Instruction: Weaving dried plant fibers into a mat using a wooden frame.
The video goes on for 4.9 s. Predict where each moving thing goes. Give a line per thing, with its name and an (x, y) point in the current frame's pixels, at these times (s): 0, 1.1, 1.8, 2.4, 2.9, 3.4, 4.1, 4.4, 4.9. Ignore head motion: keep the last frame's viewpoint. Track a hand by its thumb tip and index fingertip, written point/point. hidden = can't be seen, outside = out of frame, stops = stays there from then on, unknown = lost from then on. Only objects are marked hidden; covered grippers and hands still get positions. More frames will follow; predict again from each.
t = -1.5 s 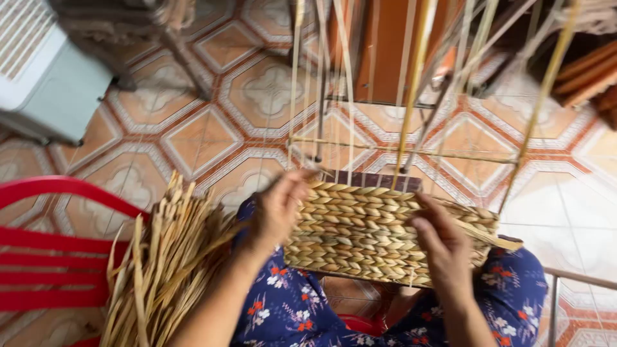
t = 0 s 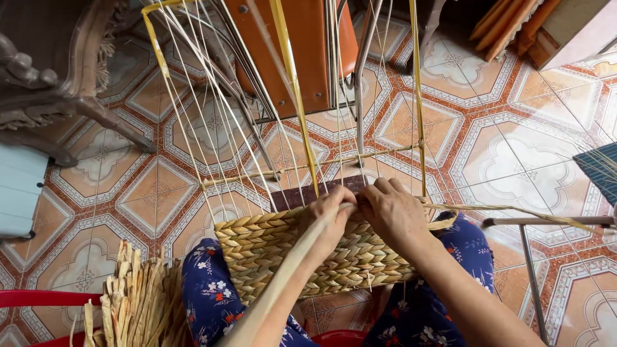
dried fiber strand: (284, 275) (398, 165) (437, 267) (462, 246) (472, 256) (469, 255) (338, 273) (352, 276) (358, 273)
dried fiber strand: (506, 209) (476, 220) (398, 200) (439, 203) (440, 200) (436, 200) (495, 178) (435, 162) (438, 169)
left hand: (351, 210)/(349, 205) (353, 201)/(358, 193) (365, 188)/(369, 194) (371, 188)/(371, 183) (368, 189)/(369, 193) (367, 188)/(368, 191) (368, 210)/(379, 206) (374, 198)/(372, 200) (375, 206)/(377, 203)
right hand: (360, 205)/(368, 198) (371, 184)/(372, 174) (409, 203)/(420, 202) (386, 222)/(395, 205) (393, 221)/(390, 203) (395, 220)/(385, 203) (394, 203)/(394, 185) (390, 218)/(393, 201) (384, 202)/(389, 199)

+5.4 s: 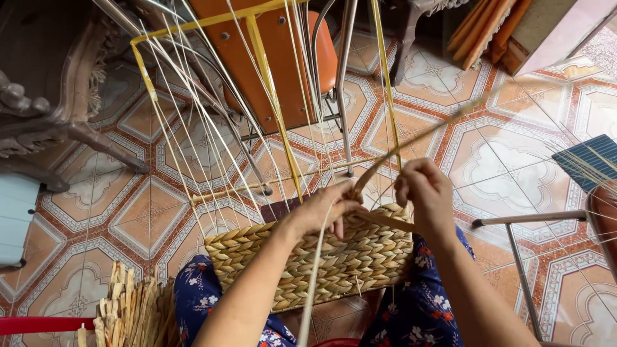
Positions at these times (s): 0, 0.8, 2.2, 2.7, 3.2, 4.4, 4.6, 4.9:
dried fiber strand: (424, 135) (415, 204) (440, 247) (431, 234) (467, 237) (470, 200) (420, 201) (421, 203)
dried fiber strand: (390, 222) (395, 228) (399, 203) (407, 200) (406, 196) (413, 217) stops
left hand: (355, 207)/(362, 201) (333, 192)/(335, 194) (379, 205)/(382, 205) (356, 196)/(352, 202) (357, 216)/(349, 214) (390, 196)/(389, 196) (394, 197)/(395, 199) (371, 190)/(366, 188)
right hand: (403, 174)/(396, 175) (406, 208)/(417, 199) (415, 196)/(411, 187) (425, 210)/(425, 202) (425, 234)/(424, 227) (429, 181)/(415, 181) (423, 200)/(422, 197) (433, 202)/(433, 198)

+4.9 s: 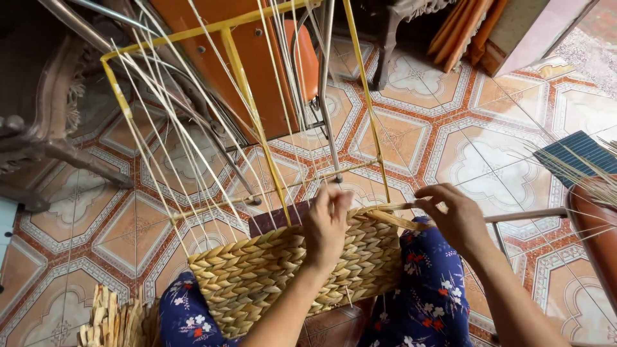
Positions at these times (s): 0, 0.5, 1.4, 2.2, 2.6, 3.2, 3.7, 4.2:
dried fiber strand: (405, 205) (402, 191) (407, 181) (367, 192) (353, 181) (370, 198) hidden hidden
dried fiber strand: (397, 222) (411, 216) (415, 213) (472, 209) (459, 226) (450, 182) (359, 264) (360, 254)
left hand: (354, 196)/(350, 194) (391, 211)/(388, 208) (380, 194)/(382, 190) (386, 191)/(388, 191) (373, 195)/(371, 182) (382, 224)/(369, 215) (357, 297)/(350, 305) (379, 186)/(374, 184)
right hand: (417, 204)/(417, 200) (411, 182)/(418, 175) (421, 165)/(413, 160) (405, 200)/(402, 196) (393, 204)/(383, 196) (394, 210)/(389, 195) (379, 201)/(374, 190) (388, 191)/(387, 187)

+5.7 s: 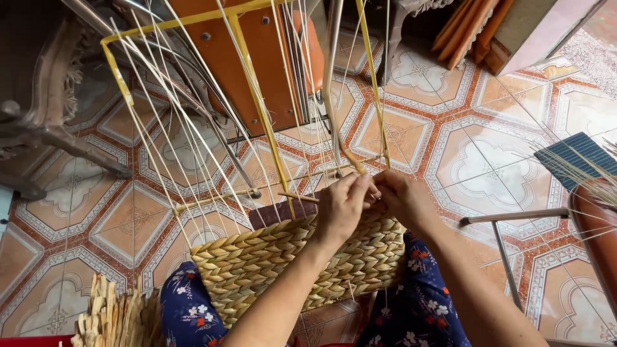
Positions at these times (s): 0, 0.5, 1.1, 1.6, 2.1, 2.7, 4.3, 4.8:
woven fiber mat on yellow frame: (299, 262) (300, 261) (300, 260) (301, 263) (303, 264) (306, 258) (325, 237) (307, 257)
dried fiber strand: (342, 145) (260, 61) (257, 202) (250, 200) (259, 204) (267, 209) (332, 251) (315, 266)
long dried fiber strand: hidden hidden hidden hidden hidden hidden (94, 314) (93, 346)
left hand: (367, 177)/(374, 188) (349, 214)/(345, 213) (342, 236)/(345, 212) (351, 206)/(342, 204) (342, 210)/(342, 194) (343, 234)/(332, 214) (88, 312)/(85, 310) (195, 254)/(202, 244)
right hand: (376, 190)/(375, 184) (368, 195)/(370, 189) (379, 186)/(377, 178) (362, 197)/(362, 190) (358, 202)/(353, 196) (352, 198)/(354, 194) (424, 165)/(419, 156) (366, 195)/(363, 182)

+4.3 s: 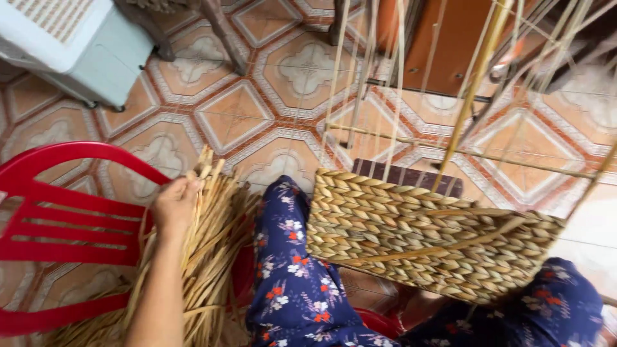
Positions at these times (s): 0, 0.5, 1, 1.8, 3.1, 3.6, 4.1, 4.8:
woven fiber mat on yellow frame: (424, 236) (396, 244) (392, 237) (393, 243) (394, 241) (391, 245) stops
dried fiber strand: (424, 253) (400, 256) (456, 240) (403, 253) hidden hidden hidden hidden
long dried fiber strand: (193, 188) (267, 235) (361, 224) (381, 232) (341, 242) (323, 246) (342, 239) (340, 225)
left hand: (191, 184)/(187, 180) (360, 196)/(382, 192) (500, 223)/(499, 216) (388, 232)/(379, 220) (464, 230)/(476, 214) (465, 234)/(456, 226) (475, 225)/(470, 220) (493, 224)/(490, 217)
right hand: (610, 228)/(609, 216) (521, 224)/(524, 210) (515, 239)/(517, 236) (508, 210)/(509, 211) (539, 217)/(530, 211) (516, 217)/(516, 202) (512, 222)/(512, 210) (511, 237)/(514, 234)

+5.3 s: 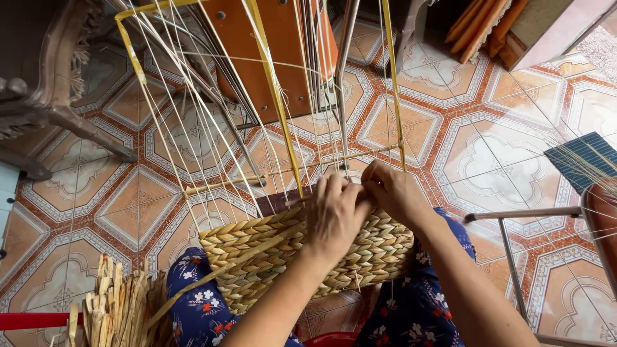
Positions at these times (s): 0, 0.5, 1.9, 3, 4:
long dried fiber strand: (241, 260) (207, 278) (240, 287) (167, 120) (161, 143)
left hand: (364, 208)/(358, 190) (338, 198)/(334, 187) (332, 219)/(336, 202) (282, 190)/(297, 171) (186, 261)/(135, 144)
right hand: (365, 185)/(368, 180) (357, 199)/(353, 186) (359, 184)/(359, 178) (341, 192)/(338, 189) (340, 193)/(340, 191)

